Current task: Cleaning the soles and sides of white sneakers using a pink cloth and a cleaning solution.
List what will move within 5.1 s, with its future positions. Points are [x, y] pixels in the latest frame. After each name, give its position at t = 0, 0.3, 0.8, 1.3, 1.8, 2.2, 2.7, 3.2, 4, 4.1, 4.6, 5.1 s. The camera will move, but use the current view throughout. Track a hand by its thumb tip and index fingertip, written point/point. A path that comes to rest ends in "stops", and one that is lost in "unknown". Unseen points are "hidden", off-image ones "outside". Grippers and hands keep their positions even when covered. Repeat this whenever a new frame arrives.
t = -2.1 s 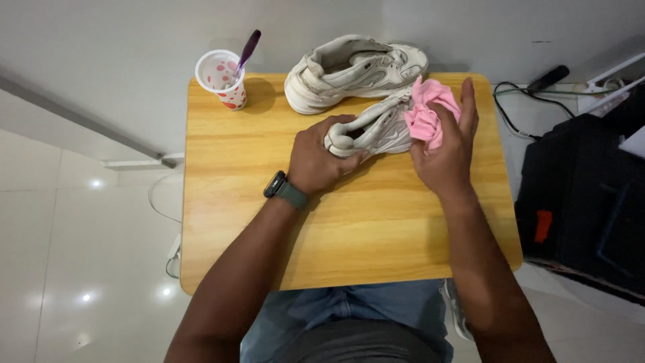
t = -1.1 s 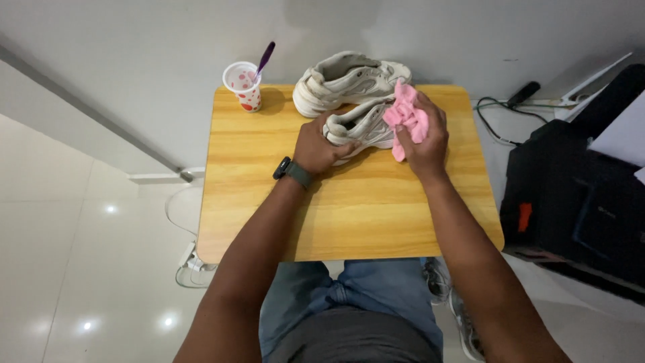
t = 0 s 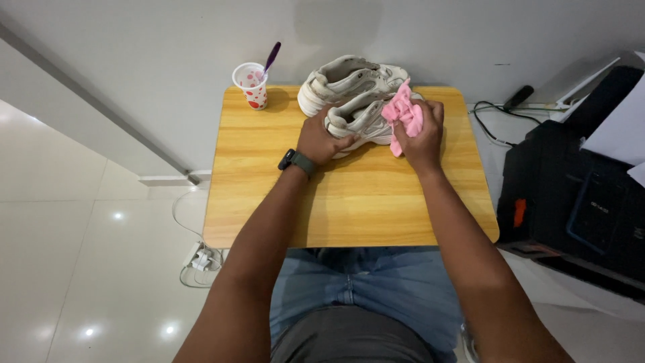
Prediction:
pink cloth: [403, 116] [402, 115] [403, 114] [406, 112] [393, 121] [409, 116] [402, 118] [404, 115] [398, 141] [397, 135] [398, 142] [385, 142]
white sneaker: [368, 120] [367, 120] [367, 120] [369, 117] [368, 113] [369, 107] [370, 106] [370, 106] [371, 104] [370, 100] [360, 97] [360, 97]
left hand: [360, 135]/[345, 104] [360, 135]/[344, 104] [361, 133]/[346, 106] [359, 132]/[346, 105] [361, 131]/[347, 105] [359, 130]/[349, 108] [359, 129]/[350, 108] [359, 131]/[350, 109] [360, 129]/[348, 100] [362, 127]/[343, 88] [384, 162]/[390, 122] [377, 158]/[387, 126]
right hand: [399, 124]/[412, 104] [398, 122]/[412, 105] [399, 122]/[412, 105] [399, 120]/[413, 102] [388, 129]/[396, 111] [410, 118]/[412, 104] [398, 122]/[397, 112] [395, 119]/[407, 103] [391, 142]/[406, 125] [402, 119]/[412, 118] [419, 124]/[406, 136] [370, 176]/[373, 136]

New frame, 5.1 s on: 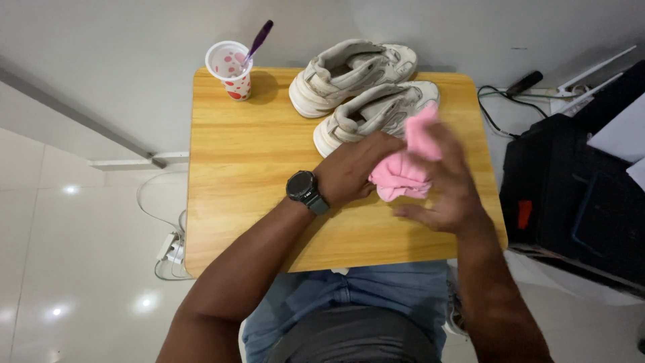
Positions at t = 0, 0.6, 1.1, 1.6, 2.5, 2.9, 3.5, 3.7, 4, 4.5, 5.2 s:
pink cloth: [406, 166] [422, 149] [415, 159] [400, 159] [414, 160] [410, 148] [393, 144] [445, 114] [389, 144] [420, 124] [385, 148]
left hand: [392, 181]/[405, 143] [391, 177]/[373, 159] [403, 181]/[401, 134] [387, 174]/[381, 156] [403, 176]/[401, 141] [405, 168]/[392, 146] [375, 142]/[351, 98] [371, 138]/[352, 103] [371, 136]/[353, 108] stops
right hand: [391, 212]/[396, 163] [436, 162]/[459, 172] [420, 161]/[443, 177] [410, 215]/[424, 139] [404, 164]/[425, 137] [423, 154]/[422, 121] [378, 150]/[396, 124] [433, 122]/[466, 92] [389, 156]/[393, 128] [409, 139]/[430, 108] [381, 154]/[396, 128]

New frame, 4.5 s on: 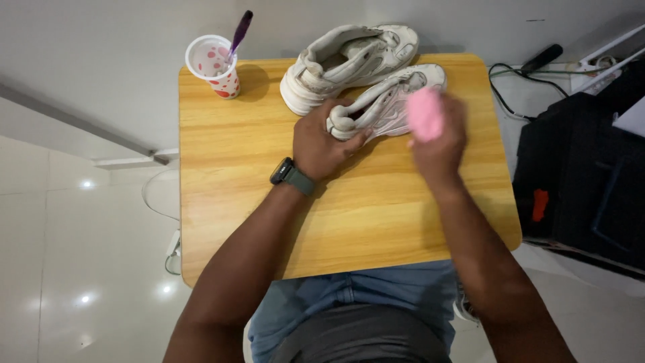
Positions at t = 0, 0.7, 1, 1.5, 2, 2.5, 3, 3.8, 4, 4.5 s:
pink cloth: [424, 114] [386, 141] [434, 110] [405, 125] [389, 137] [388, 139] [397, 132] [390, 138] [421, 115] [434, 110]
right hand: [412, 130]/[434, 96] [382, 148]/[397, 120] [414, 133]/[451, 91] [383, 137]/[409, 112] [377, 144]/[394, 119] [385, 144]/[391, 119] [392, 139]/[399, 116] [382, 148]/[398, 120] [404, 134]/[427, 100] [420, 118]/[442, 92]

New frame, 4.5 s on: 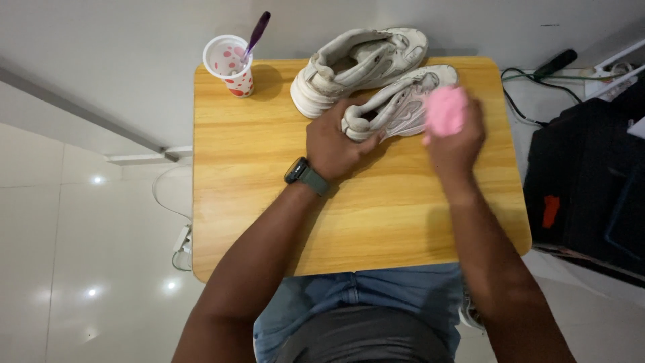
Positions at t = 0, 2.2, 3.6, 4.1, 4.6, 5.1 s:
white sneaker: [399, 104] [388, 114] stops
left hand: [382, 131]/[362, 102] outside [439, 361]/[461, 360] [426, 362]/outside outside [368, 157]/[352, 162]
right hand: [431, 118]/[454, 93] [445, 113]/[468, 87] stops

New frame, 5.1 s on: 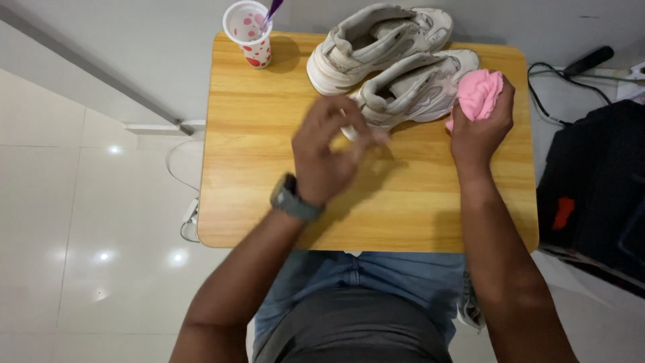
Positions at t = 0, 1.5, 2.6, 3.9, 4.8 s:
pink cloth: [479, 95] [464, 96] [415, 121] [423, 112] [437, 106]
left hand: [382, 132]/[365, 135] [395, 113]/[379, 86] [398, 112]/[382, 87] stops
right hand: [463, 103]/[494, 76] [449, 102]/[473, 77] [394, 136]/[414, 119] [397, 122]/[421, 121] [426, 100]/[443, 99]

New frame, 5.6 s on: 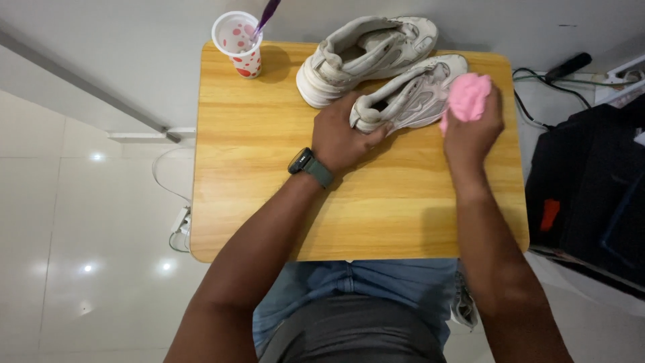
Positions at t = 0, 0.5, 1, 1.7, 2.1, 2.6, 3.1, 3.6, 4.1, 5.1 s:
pink cloth: [468, 98] [464, 98] [458, 101] [414, 127] [404, 130] [408, 128] [421, 122] [432, 113] [449, 106] [469, 97]
right hand: [455, 103]/[481, 83] [448, 110]/[479, 82] [442, 110]/[467, 87] [389, 143]/[414, 138] [384, 146]/[407, 114] [385, 148]/[410, 125] [396, 134]/[419, 132] [405, 114]/[430, 107] [436, 113]/[462, 95] [458, 102]/[483, 87]

